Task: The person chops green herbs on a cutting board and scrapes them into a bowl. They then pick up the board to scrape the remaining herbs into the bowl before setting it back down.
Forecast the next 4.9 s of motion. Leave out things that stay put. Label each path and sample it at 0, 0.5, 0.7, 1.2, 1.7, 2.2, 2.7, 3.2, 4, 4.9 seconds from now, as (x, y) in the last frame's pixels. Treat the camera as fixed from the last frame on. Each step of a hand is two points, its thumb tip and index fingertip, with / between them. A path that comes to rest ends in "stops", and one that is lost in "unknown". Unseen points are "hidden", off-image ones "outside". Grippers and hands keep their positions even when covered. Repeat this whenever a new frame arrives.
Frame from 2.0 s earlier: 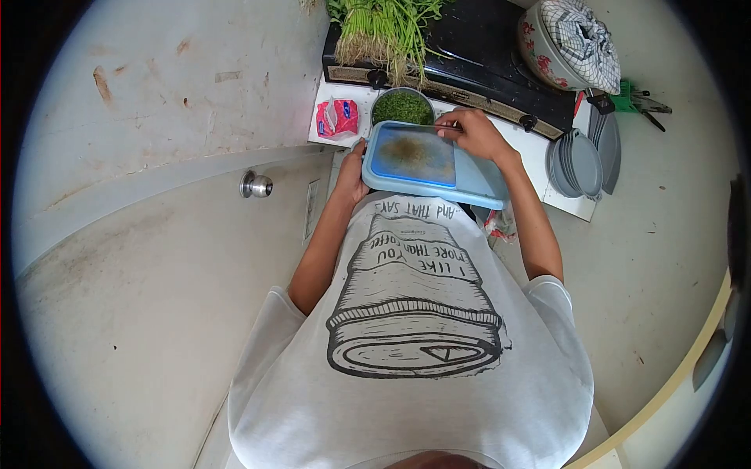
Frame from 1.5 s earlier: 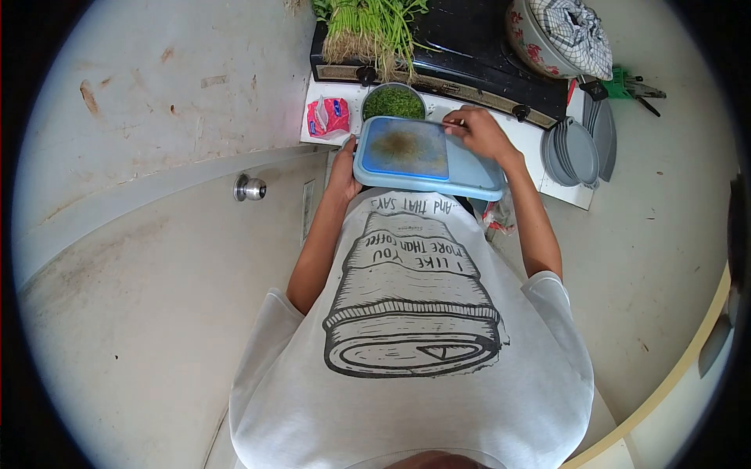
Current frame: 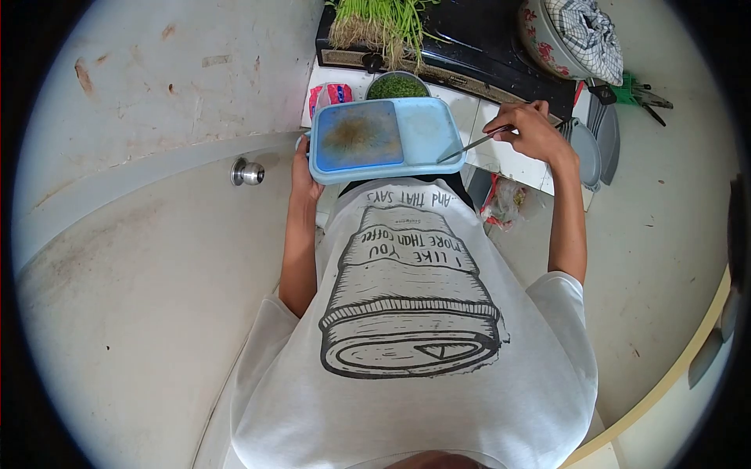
blue plastic cutting board: (387, 138) (392, 143) (394, 143) (394, 146) (392, 145) (392, 147) (393, 158) (413, 192) (432, 190) (426, 186)
red-handled kitchen knife: (479, 142) (476, 111) (473, 107) (474, 100) (456, 92) (449, 93) (453, 91) (477, 119) (458, 107) (457, 125)
left hand: (303, 136)/(324, 132) (309, 138)/(330, 133) (312, 138)/(332, 134) (314, 141)/(332, 138) (310, 139)/(329, 136) (310, 140)/(330, 138) (314, 157)/(334, 152) (340, 197)/(359, 193) (377, 176)/(391, 175) (372, 167)/(383, 167)
right hand: (501, 138)/(491, 134) (498, 113)/(490, 106) (496, 109)/(486, 102) (502, 102)/(488, 97) (487, 93)/(469, 86) (474, 96)/(463, 90) (469, 99)/(464, 89) (490, 128)/(490, 121) (471, 113)/(468, 106) (470, 128)/(465, 121)

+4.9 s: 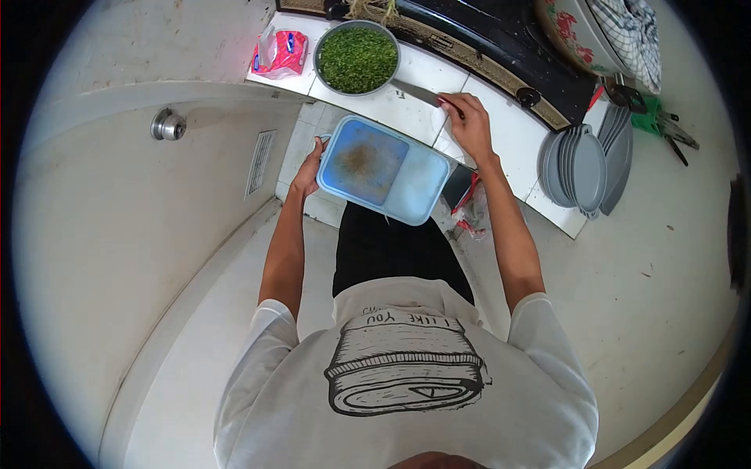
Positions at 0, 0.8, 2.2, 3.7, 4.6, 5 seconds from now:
blue plastic cutting board: (383, 170) (376, 171) (380, 129) (468, 145) (476, 124) (475, 121)
red-handled kitchen knife: (431, 98) (397, 149) (387, 70) (536, 198) (545, 163) (547, 156)
left hand: (318, 137)/(336, 140) (320, 135)/(338, 140) (281, 93)/(316, 97) (391, 83)/(410, 96) (415, 116)/(397, 103) (417, 116)/(399, 99)
right hand: (447, 104)/(443, 95) (417, 159)/(414, 149) (411, 78)/(400, 66) (516, 206)/(523, 209) (520, 174)/(531, 175) (521, 165)/(532, 164)

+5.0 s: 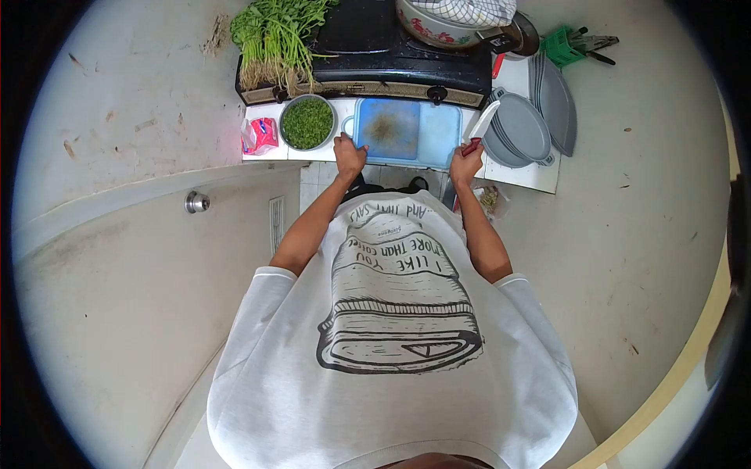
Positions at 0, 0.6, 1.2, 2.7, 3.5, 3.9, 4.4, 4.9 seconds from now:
red-handled kitchen knife: (479, 131) (350, 132) (313, 135) (319, 143) (322, 135) (320, 135) (323, 134) (309, 136)
left hand: (366, 147)/(349, 140) (294, 152)/(293, 150) (290, 144)/(284, 134) (286, 140)/(279, 128) (285, 140)/(280, 128) (281, 139)/(273, 124) (299, 150)/(303, 119) (303, 159)/(308, 125)
right hand: (461, 149)/(470, 144) (364, 148)/(366, 138) (330, 146)/(334, 138) (337, 152)/(339, 143) (334, 145)/(339, 137) (333, 146)/(337, 137) (337, 146)/(339, 136) (322, 143)/(324, 149)

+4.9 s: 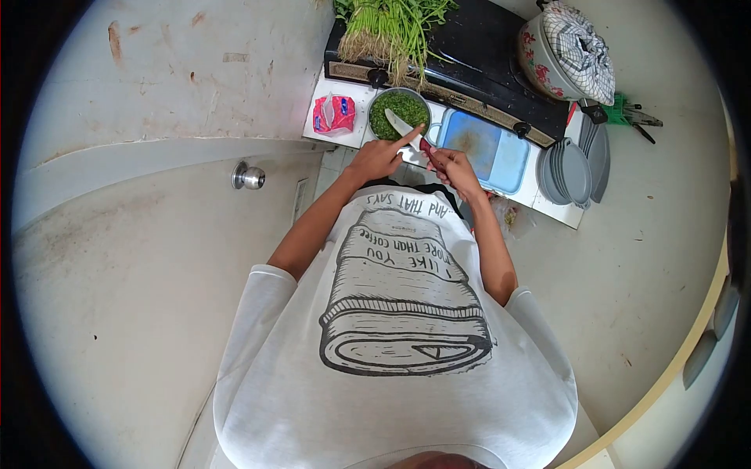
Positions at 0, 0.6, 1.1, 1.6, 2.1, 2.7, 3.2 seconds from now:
red-handled kitchen knife: (415, 137) (427, 146) (426, 145) (439, 165) (487, 166) (479, 126) (480, 126)
left hand: (399, 158)/(420, 125) (401, 156)/(418, 124) (398, 163)/(415, 126) (405, 127)/(404, 116) (456, 145)/(452, 140) (462, 121)/(440, 109) (466, 126)/(440, 110)
right hand: (433, 149)/(427, 155) (443, 152)/(433, 161) (440, 154)/(429, 161) (459, 175)/(449, 179) (517, 187)/(514, 179) (509, 140)/(509, 137) (509, 138)/(511, 136)

